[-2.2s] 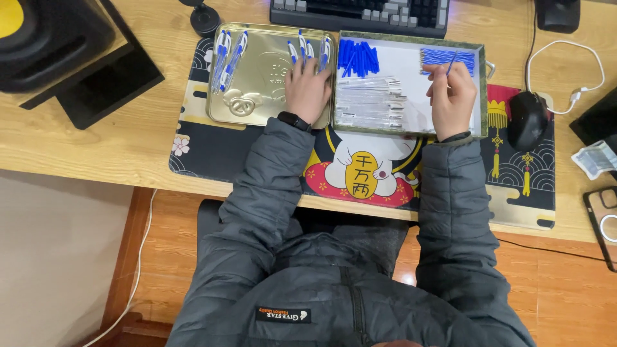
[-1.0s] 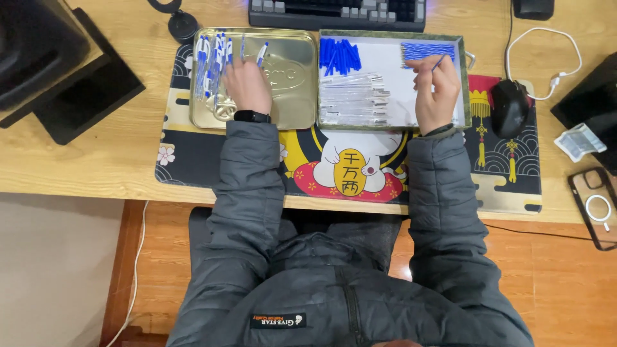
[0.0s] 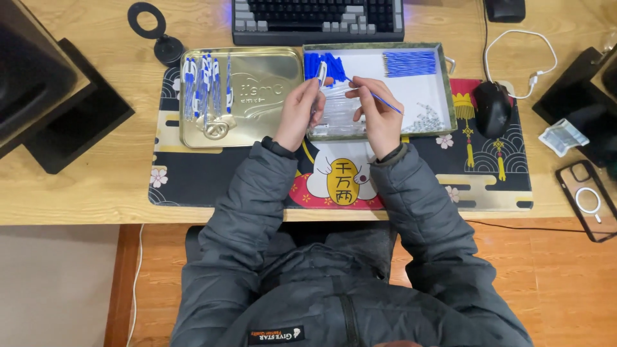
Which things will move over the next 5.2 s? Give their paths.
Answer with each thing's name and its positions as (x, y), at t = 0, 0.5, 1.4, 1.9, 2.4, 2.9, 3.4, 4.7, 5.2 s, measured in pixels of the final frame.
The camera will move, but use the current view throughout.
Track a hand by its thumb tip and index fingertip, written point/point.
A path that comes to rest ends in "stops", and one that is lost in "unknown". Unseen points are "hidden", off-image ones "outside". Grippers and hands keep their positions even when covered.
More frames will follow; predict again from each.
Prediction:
thin blue ink refill: (380, 98) (368, 107) (359, 118) (376, 102) (385, 93) (382, 101) (415, 48) (317, 45) (350, 84)
clear pen with white clip: (318, 83) (314, 85) (332, 96) (336, 103) (325, 91) (334, 104) (321, 76) (298, 65) (314, 78)
blue plastic pen insert: hidden hidden hidden hidden hidden (355, 93) (372, 57) (320, 64) hidden
left hand: (317, 80)/(330, 79) (311, 77)/(321, 72) (329, 89)/(327, 80) (339, 100)/(334, 88) (334, 94)/(327, 82) (342, 107)/(334, 99) (318, 86)/(326, 83) (296, 70)/(305, 68) (300, 74)/(297, 64)
right hand: (362, 87)/(354, 78) (351, 97)/(344, 85) (342, 102)/(335, 91) (350, 98)/(342, 94) (374, 89)/(357, 80) (353, 98)/(347, 88) (382, 49)/(374, 50) (313, 51)/(328, 63) (333, 93)/(333, 102)

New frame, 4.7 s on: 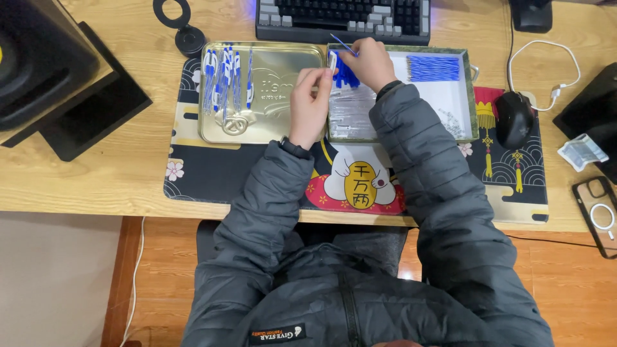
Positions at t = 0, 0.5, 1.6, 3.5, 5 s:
thin blue ink refill: (345, 46) (383, 90) (440, 41) (464, 51) hidden
clear pen with white clip: (331, 67) (346, 82) (406, 40) hidden hidden
thin blue ink refill: hidden hidden (368, 80) (375, 62) (420, 63)
left hand: (329, 73)/(337, 70) (333, 76)/(329, 66) (359, 103)/(359, 101) (362, 93)/(362, 103) (359, 100)/(359, 77)
right hand: (340, 52)/(355, 65) (365, 98)/(363, 107) (406, 46)/(403, 43) (440, 47)/(449, 55) (419, 54)/(429, 59)

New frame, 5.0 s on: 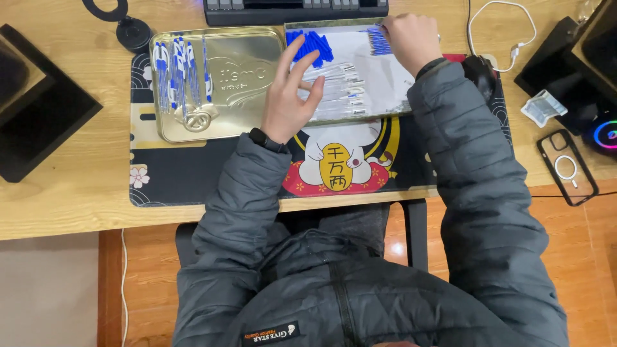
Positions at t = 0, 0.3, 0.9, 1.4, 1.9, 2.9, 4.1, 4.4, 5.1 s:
thin blue ink refill: hidden hidden hidden hidden (396, 47) (367, 75) (355, 107) (350, 105) (347, 108)
clear pen with white clip: (193, 67) (193, 67) (193, 67) (193, 67) (201, 59) (312, 75) (311, 83) (317, 86) (317, 85)
left hand: (321, 79)/(318, 55) (319, 81)/(309, 95) (317, 75)/(307, 90) (277, 62)/(278, 58) (218, 77)/(206, 62) (314, 81)/(315, 65) (310, 72)/(304, 56) (313, 74)/(307, 59) (314, 77)/(306, 61)
right hand: (380, 26)/(390, 30) (381, 35)/(394, 37) (383, 38)/(387, 34) (390, 37)/(395, 33) (384, 46)/(384, 57) (354, 69)/(344, 67) (331, 88)/(323, 75) (327, 90)/(319, 81) (325, 94)/(319, 80)

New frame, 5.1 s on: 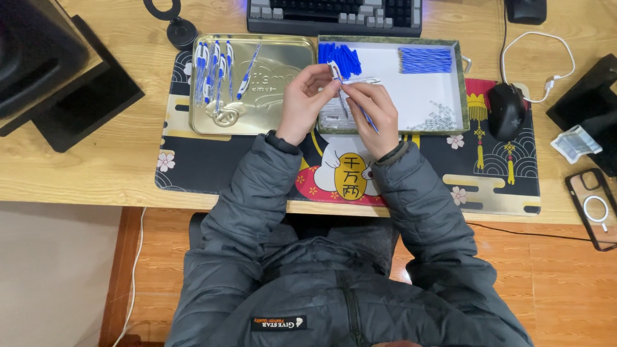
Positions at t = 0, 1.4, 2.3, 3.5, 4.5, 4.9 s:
thin blue ink refill: (366, 116) (398, 92) (393, 36) (394, 59) (430, 44) (430, 46)
clear pen with white clip: (340, 90) (348, 90) (302, 57) (354, 53) (408, 54) (412, 62)
blue plastic pen insert: hidden (361, 82) (360, 42) hidden hidden hidden
left hand: (339, 84)/(334, 68) (352, 98)/(347, 83) (305, 66)/(308, 56) (326, 77)/(331, 67) (344, 94)/(351, 87) (348, 97)/(353, 91)
right hand: (347, 100)/(343, 86) (385, 90)/(369, 74) (359, 46)/(356, 39) (352, 58)/(349, 60) (384, 46)/(385, 46) (387, 50)/(387, 47)

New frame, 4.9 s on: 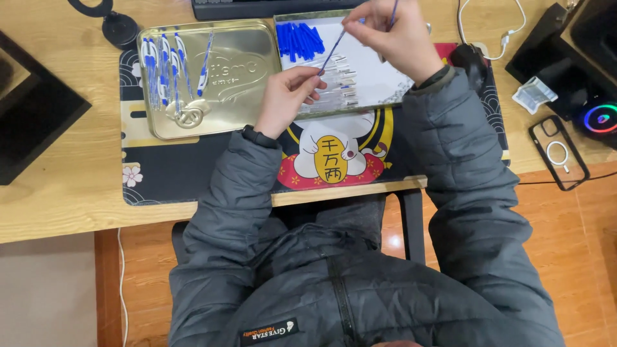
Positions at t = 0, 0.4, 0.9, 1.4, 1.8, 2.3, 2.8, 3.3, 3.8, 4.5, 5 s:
thin blue ink refill: (393, 13) (378, 43) (374, 44) (378, 4) (365, 22) (351, 41) (333, 89) (335, 72) (365, 44) (343, 62) (341, 87)
clear pen with white clip: (205, 67) (205, 67) (205, 67) (205, 67) (205, 67) (211, 39) (210, 46) (234, 44) (304, 64) (277, 56) (296, 68)
thin blue ink refill: (334, 48) (331, 45) (324, 46) (368, 4) (378, 25) hidden hidden hidden hidden hidden hidden
left hand: (317, 78)/(321, 72) (314, 77)/(320, 71) (319, 78)/(318, 74) (305, 66)/(310, 55) (304, 68)/(312, 65) (218, 48)/(221, 40) (223, 72)/(216, 57) (231, 69)/(230, 42) (291, 65)/(293, 44) (285, 53)/(290, 52) (293, 63)/(292, 50)
right hand: (351, 23)/(350, 20) (378, 65)/(383, 64) (359, 53)/(360, 56) (367, 12)/(368, 1) (388, 24)/(397, 25) (356, 47)/(351, 35) (332, 104)/(333, 94) (323, 87)/(325, 81) (339, 50)/(333, 52) (339, 57)/(319, 69) (320, 75)/(310, 62)

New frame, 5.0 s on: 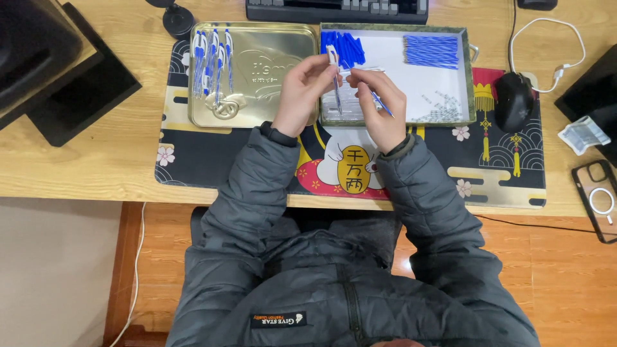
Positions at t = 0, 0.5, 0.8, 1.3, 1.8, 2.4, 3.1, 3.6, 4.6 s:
thin blue ink refill: (378, 101) (369, 104) (382, 87) (391, 76) (454, 27) (359, 53) (342, 72) (382, 34) (464, 31)
clear pen with white clip: (335, 77) (339, 80) (340, 81) (346, 91) (337, 62) (327, 58) (307, 55) (358, 36) (458, 31)
blue plastic pen insert: hidden hidden hidden (371, 79) (403, 40) (353, 53) hidden hidden hidden
left hand: (334, 71)/(335, 59) (339, 74)/(336, 60) (343, 79)/(340, 64) (356, 92)/(350, 88) (338, 73)/(341, 62) (328, 67)/(330, 58) (302, 50)/(289, 30) (330, 67)/(334, 58) (346, 81)/(351, 77)
right hand: (358, 87)/(351, 73) (352, 91)/(344, 78) (368, 82)/(352, 76) (365, 82)/(360, 73) (415, 30)/(406, 30) (356, 55)/(357, 50) (326, 77)/(328, 84) (352, 40)/(347, 37) (425, 43)/(434, 45)

